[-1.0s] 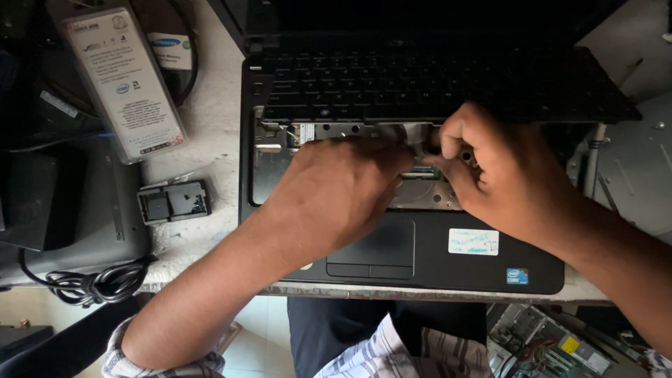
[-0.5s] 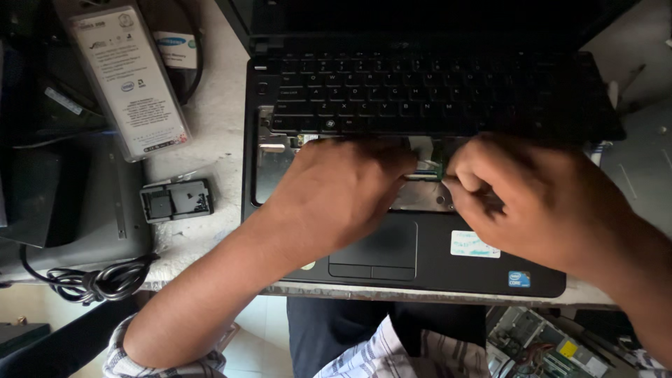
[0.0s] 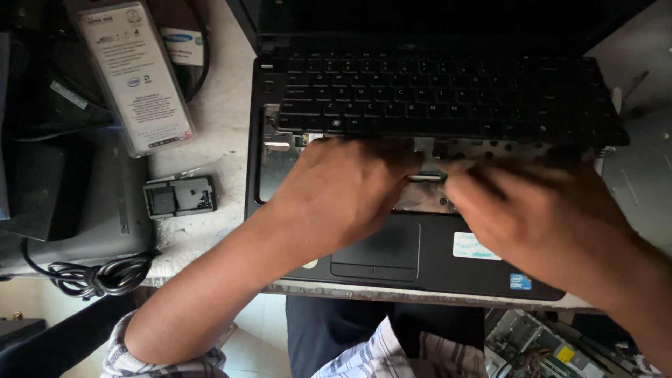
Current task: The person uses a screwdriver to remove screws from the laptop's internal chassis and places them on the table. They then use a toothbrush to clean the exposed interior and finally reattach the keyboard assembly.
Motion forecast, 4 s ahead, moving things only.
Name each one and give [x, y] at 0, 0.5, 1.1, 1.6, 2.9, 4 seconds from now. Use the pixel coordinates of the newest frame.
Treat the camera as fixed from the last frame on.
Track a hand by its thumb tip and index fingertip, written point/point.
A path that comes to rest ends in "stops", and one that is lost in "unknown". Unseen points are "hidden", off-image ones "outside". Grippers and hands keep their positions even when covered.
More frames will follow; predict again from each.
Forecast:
left hand: [392, 183]/[406, 168] [399, 182]/[413, 164] [397, 184]/[411, 165] [398, 182]/[405, 169] [389, 187]/[417, 182] [407, 196]/[419, 188]
right hand: [467, 193]/[461, 182] [458, 195]/[456, 187] [452, 186]/[454, 184] [455, 183]/[454, 183] [481, 202]/[475, 197] [475, 194]/[464, 193]

